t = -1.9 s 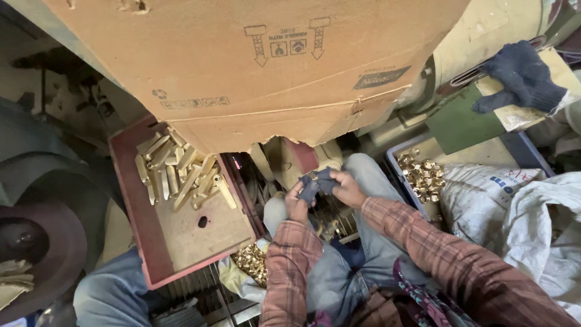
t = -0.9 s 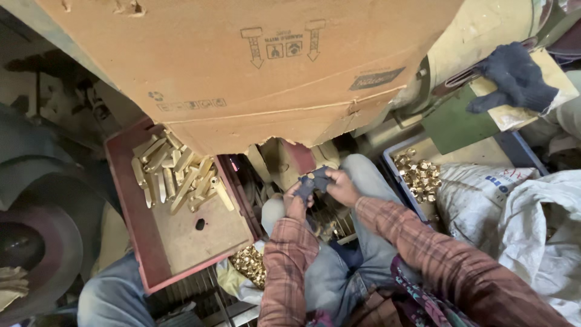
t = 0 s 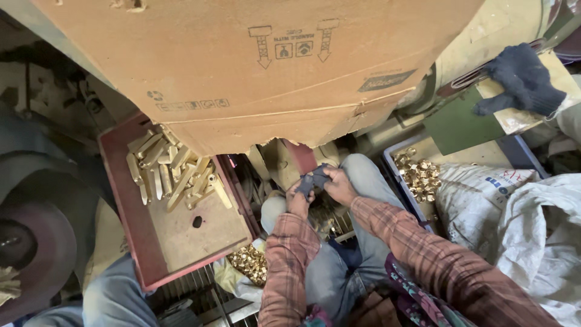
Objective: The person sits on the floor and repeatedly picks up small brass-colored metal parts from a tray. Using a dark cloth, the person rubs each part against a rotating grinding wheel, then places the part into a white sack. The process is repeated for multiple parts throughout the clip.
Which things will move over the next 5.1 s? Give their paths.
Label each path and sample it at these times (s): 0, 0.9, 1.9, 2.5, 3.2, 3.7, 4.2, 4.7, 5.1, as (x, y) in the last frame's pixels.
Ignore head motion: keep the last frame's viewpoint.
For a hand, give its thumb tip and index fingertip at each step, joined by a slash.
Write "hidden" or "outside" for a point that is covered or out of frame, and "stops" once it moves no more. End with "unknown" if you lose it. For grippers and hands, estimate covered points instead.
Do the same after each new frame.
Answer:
small brass nut: (311, 176) (311, 175) (312, 174) (313, 178) (311, 173) (313, 176) (343, 173) (376, 170) hidden
left hand: (307, 181)/(309, 176) (307, 182)/(310, 177) (307, 187)/(310, 176) (305, 193)/(304, 179) (308, 182)/(310, 175) (308, 189)/(310, 179) (306, 187)/(308, 175) (314, 212)/(322, 208) (321, 213)/(332, 202)
right hand: (326, 185)/(315, 177) (325, 184)/(315, 177) (326, 182)/(316, 175) (332, 192)/(320, 183) (327, 183)/(317, 176) (330, 188)/(320, 181) (326, 183)/(316, 176) (390, 188)/(384, 176) (430, 183)/(435, 175)

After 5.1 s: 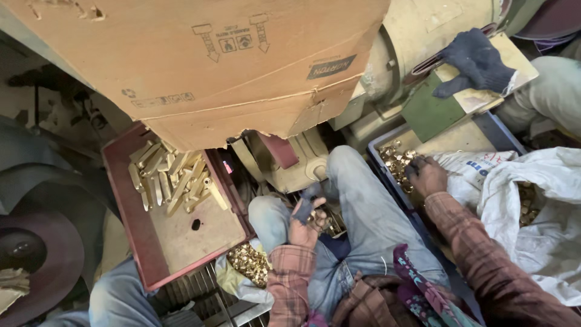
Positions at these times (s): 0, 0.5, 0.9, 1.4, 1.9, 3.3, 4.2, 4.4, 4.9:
small brass nut: (312, 216) (310, 212) (307, 193) (295, 172) stops
left hand: (301, 202)/(312, 192) (305, 198)/(305, 174) (302, 201)/(299, 187) (296, 182)/(297, 173) (294, 178)/(297, 172) (295, 176)/(297, 173) (295, 181)/(296, 171) stops
right hand: (409, 170)/(413, 162) (351, 216)/(335, 204) (317, 200)/(310, 192) (314, 181)/(304, 175) (308, 176)/(300, 170) (309, 176)/(300, 172) (308, 175)/(298, 169) (311, 176)/(300, 170) (312, 178)/(304, 171)

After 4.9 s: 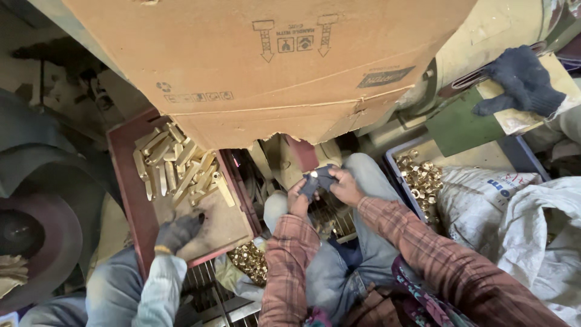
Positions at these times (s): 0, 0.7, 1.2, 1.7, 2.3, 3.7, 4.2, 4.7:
small brass nut: (314, 174) (316, 175) (314, 172) (316, 173) (314, 172) (314, 172) (398, 171) hidden
left hand: (310, 188)/(312, 176) (313, 184)/(314, 178) (312, 181)/(314, 176) (310, 188)/(310, 176) (312, 182)/(313, 175) (312, 180)/(314, 174) (323, 208)/(320, 196) (329, 223)/(329, 210)
right hand: (331, 185)/(323, 177) (332, 186)/(320, 178) (329, 181)/(319, 175) (333, 184)/(322, 175) (330, 182)/(320, 176) (331, 182)/(319, 174) (411, 186)/(404, 174) (437, 188)/(436, 181)

